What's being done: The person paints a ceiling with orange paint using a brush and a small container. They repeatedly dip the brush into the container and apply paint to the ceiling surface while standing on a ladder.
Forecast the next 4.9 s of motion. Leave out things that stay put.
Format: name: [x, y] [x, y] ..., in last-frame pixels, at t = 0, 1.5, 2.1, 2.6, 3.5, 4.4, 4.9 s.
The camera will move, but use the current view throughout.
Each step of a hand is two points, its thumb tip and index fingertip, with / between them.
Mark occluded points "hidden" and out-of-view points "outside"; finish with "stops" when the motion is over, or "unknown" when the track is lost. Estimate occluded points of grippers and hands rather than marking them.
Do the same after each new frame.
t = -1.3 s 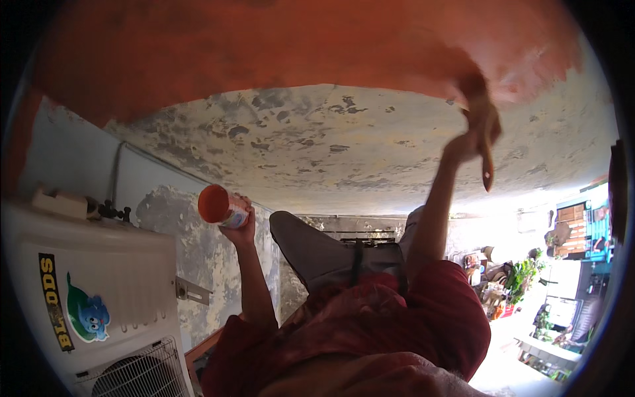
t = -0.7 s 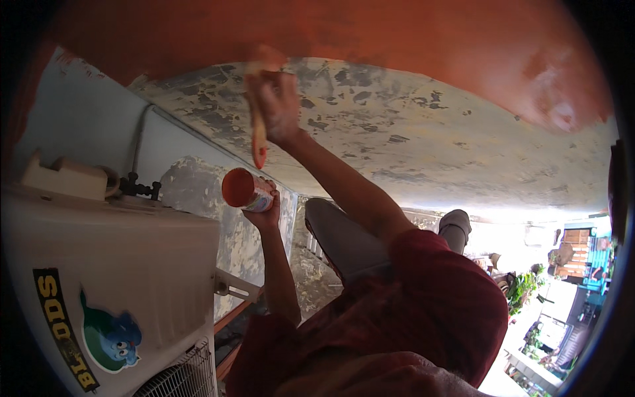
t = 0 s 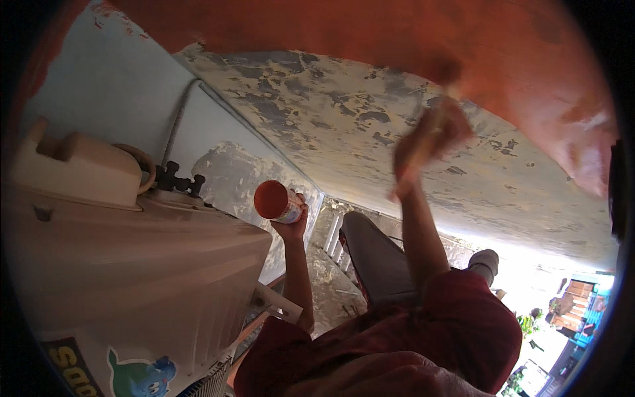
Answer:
wooden-handled paintbrush: [429, 129] [180, 91] [241, 97] [319, 114] [168, 74] [164, 65] [483, 144]
left hand: [269, 207]/[282, 190] [256, 206]/[268, 189] [258, 214]/[270, 196] [267, 206]/[281, 187] [261, 201]/[274, 182] [262, 207]/[275, 186] [271, 201]/[287, 182]
right hand: [429, 114]/[441, 101] [177, 94]/[165, 84] [229, 86]/[232, 71] [300, 106]/[298, 95] [170, 75]/[157, 68] [164, 74]/[151, 68] [472, 120]/[468, 117]

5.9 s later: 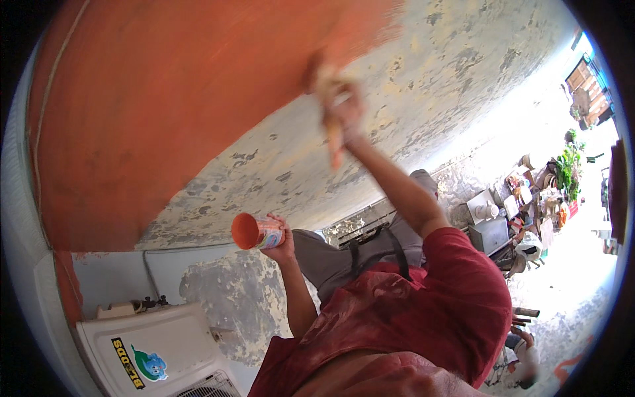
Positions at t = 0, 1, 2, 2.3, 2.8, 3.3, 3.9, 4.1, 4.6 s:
wooden-handled paintbrush: [330, 109] [318, 112] [325, 117] [350, 91] [240, 186] [312, 208] [317, 223] [317, 221] [331, 202]
small plastic paint container: [258, 232] [250, 235] [244, 269] [252, 255] [256, 244] [317, 228] [334, 226] [334, 223] [335, 218]
left hand: [254, 238]/[262, 216] [249, 242]/[252, 222] [241, 278]/[244, 258] [247, 266]/[251, 246] [246, 258]/[249, 237] [293, 231]/[305, 212] [308, 224]/[327, 205] [306, 225]/[325, 204] [309, 219]/[328, 201]
right hand: [328, 96]/[332, 87] [313, 117]/[301, 103] [309, 113]/[303, 100] [337, 88]/[348, 75] [228, 194]/[226, 180] [300, 205]/[297, 202] [305, 231]/[308, 225] [304, 228]/[308, 221] [319, 204]/[321, 197]

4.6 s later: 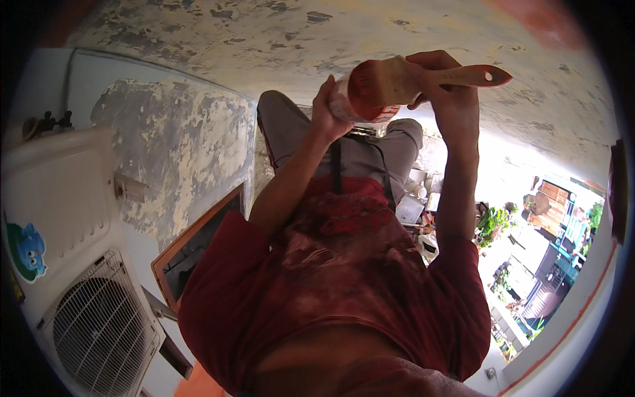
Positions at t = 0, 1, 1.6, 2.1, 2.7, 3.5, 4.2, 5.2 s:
wooden-handled paintbrush: [425, 79] [429, 87] [438, 68] [399, 87] [424, 42] outside outside outside
small plastic paint container: [359, 94] [368, 87] [357, 70] [348, 54] [326, 52] [185, 72] [184, 61] [157, 96]
left hand: [328, 75]/[362, 73] [341, 67]/[373, 63] [320, 54]/[362, 48] [316, 44]/[348, 40] [302, 45]/[332, 37] [174, 79]/[192, 57] [174, 68]/[193, 48] [152, 102]/[163, 81]
right hand: [412, 70]/[409, 64] [425, 81]/[419, 71] [423, 62]/[418, 43] [395, 86]/[386, 60] [440, 43]/[427, 27] [194, 1]/outside outside outside

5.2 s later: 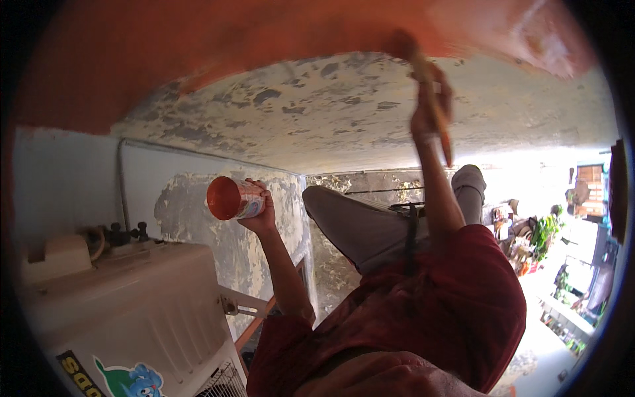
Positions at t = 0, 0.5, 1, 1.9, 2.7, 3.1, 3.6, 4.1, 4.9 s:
wooden-handled paintbrush: [429, 94] [391, 99] [546, 117] [488, 111] [416, 93] [486, 101] [290, 111] [200, 127] [191, 130]
small plastic paint container: [235, 199] [266, 173] [293, 167] [290, 159] [280, 167] [253, 187] [248, 199] [245, 226] [237, 228]
left hand: [231, 206]/[238, 183] [266, 175]/[280, 148] [291, 173]/[301, 145] [291, 166]/[299, 137] [279, 177]/[288, 145] [248, 197]/[257, 171] [241, 208]/[250, 186] [239, 232]/[245, 212] [233, 235]/[236, 215]
right hand: [415, 81]/[425, 67] [389, 98]/[395, 74] [542, 106]/[546, 100] [487, 98]/[496, 86] [408, 91]/[422, 69] [476, 89]/[482, 78] [281, 104]/[281, 88] [191, 125]/[176, 113] [177, 130]/[170, 116]

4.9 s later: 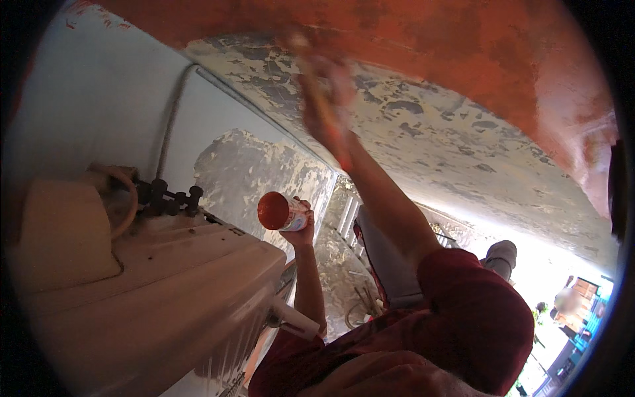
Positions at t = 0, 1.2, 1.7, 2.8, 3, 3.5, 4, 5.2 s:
wooden-handled paintbrush: [317, 97] [408, 118] [424, 127] [589, 247] [588, 248] [587, 224] [562, 209] [338, 113]
small plastic paint container: [282, 212] [280, 209] [282, 213] [381, 202] [421, 190] [403, 193] [359, 216] [307, 233]
left hand: [274, 217]/[287, 199] [272, 216]/[284, 197] [277, 215]/[290, 197] [380, 203]/[396, 181] [419, 195]/[433, 175] [399, 205]/[414, 174] [345, 226]/[370, 203] [291, 241]/[302, 221]
right hand: [296, 85]/[300, 65] [383, 99]/[421, 96] [405, 115]/[417, 95] [587, 236]/[592, 231] [591, 237]/[596, 237] [586, 227]/[587, 210] [568, 198]/[575, 201] [321, 91]/[337, 73]

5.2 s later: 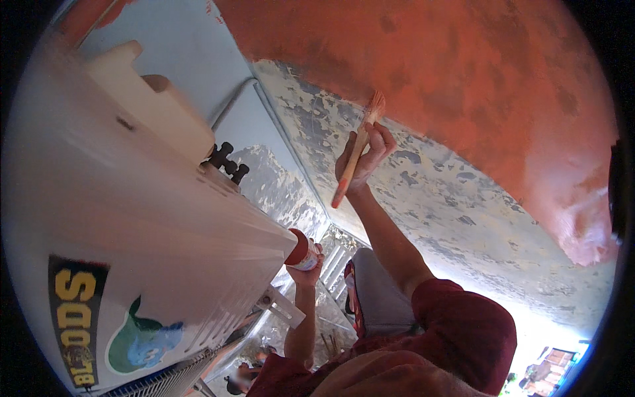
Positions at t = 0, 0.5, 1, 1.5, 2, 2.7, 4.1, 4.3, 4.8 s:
wooden-handled paintbrush: [359, 147] [255, 94] [484, 226] [515, 275] [561, 306] [545, 316] [525, 305] stops
small plastic paint container: [302, 250] [298, 254] [326, 238] [425, 244] [486, 281] [481, 291] stops
left hand: [286, 254]/[300, 239] [280, 254]/[296, 240] [313, 240]/[331, 227] [409, 240]/[431, 234] [476, 265]/[491, 264] [475, 276]/[489, 276] [471, 274]/[485, 274] stops
right hand: [351, 128]/[365, 118] [259, 94]/[252, 74] [482, 219]/[491, 211] [526, 276]/[522, 266] [568, 299]/[567, 295] [543, 311]/[543, 307] [528, 300]/[525, 297] stops

